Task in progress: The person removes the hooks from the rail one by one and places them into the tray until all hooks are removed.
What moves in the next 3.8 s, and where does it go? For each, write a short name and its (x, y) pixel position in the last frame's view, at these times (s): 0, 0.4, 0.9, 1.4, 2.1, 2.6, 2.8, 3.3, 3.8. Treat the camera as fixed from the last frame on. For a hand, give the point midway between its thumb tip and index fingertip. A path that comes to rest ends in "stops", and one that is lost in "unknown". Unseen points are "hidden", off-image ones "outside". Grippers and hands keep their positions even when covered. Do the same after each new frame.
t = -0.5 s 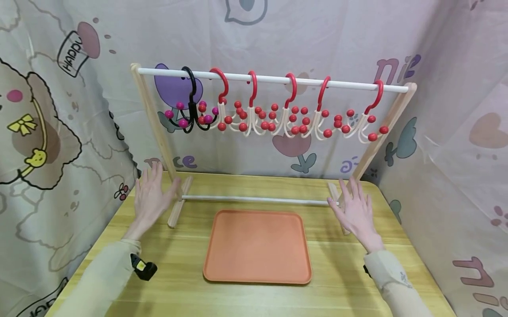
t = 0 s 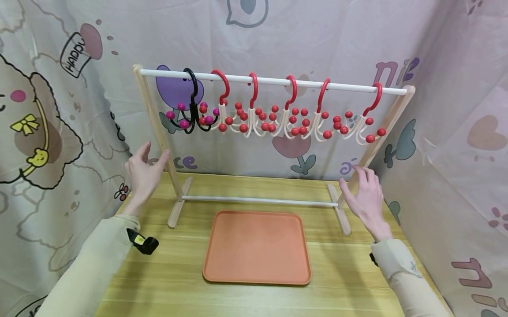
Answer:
left hand: (151, 145) (146, 130) (149, 122) stops
right hand: (345, 175) (359, 161) (374, 145) (380, 120) (372, 100) (373, 102) (373, 101) (373, 99) (379, 99)

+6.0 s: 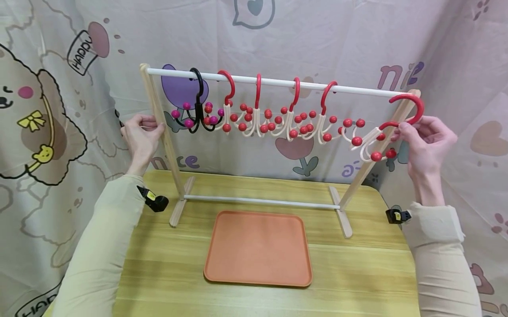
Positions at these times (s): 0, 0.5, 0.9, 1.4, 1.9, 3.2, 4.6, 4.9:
red and white multi-prong hook: (378, 131) (360, 156) (324, 180) (282, 202) (254, 214) (233, 221) stops
right hand: (404, 119) (377, 146) (335, 174) (287, 197) (256, 210) (233, 217) stops

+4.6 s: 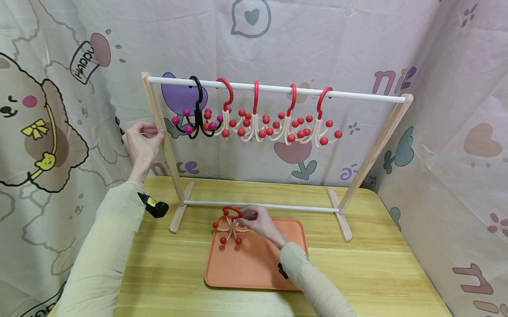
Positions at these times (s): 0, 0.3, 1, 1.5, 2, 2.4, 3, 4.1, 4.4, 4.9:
right hand: (233, 220) (232, 219) (238, 209) (247, 196) (259, 183) (279, 166) (309, 135) (314, 105) (314, 105) (319, 104)

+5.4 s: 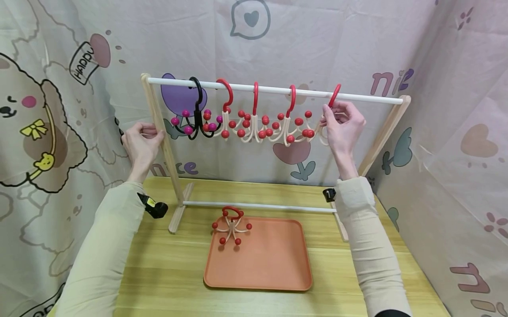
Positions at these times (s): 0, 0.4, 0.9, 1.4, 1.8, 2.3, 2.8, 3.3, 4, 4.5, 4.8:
red and white multi-prong hook: (323, 122) (325, 119) (326, 118) (333, 121) (339, 135) (321, 166) (299, 192) (280, 210) (266, 222) (263, 226) (261, 226)
right hand: (323, 103) (327, 102) (334, 102) (346, 107) (352, 123) (332, 157) (306, 186) (285, 203) (271, 217) (266, 221) (263, 222)

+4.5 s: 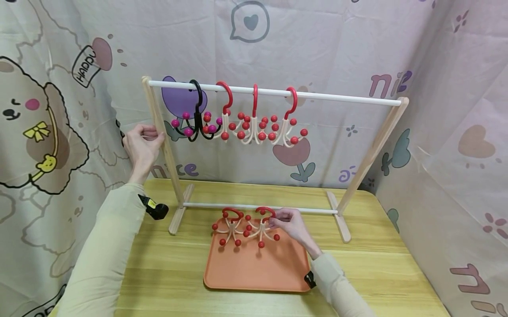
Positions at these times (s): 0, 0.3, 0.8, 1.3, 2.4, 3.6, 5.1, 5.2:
right hand: (266, 222) (263, 223) (261, 225) (261, 224) (261, 224) (275, 194) (289, 108) (288, 107)

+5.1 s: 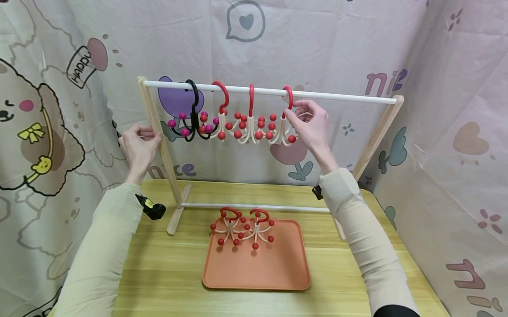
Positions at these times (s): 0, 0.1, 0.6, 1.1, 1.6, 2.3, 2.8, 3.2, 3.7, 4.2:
red and white multi-prong hook: (283, 123) (282, 123) (284, 123) (286, 121) (292, 118) (304, 117) (307, 146) (300, 177) (295, 205) (291, 220)
right hand: (285, 107) (284, 106) (285, 106) (288, 104) (297, 103) (315, 106) (321, 139) (310, 169) (302, 196) (297, 213)

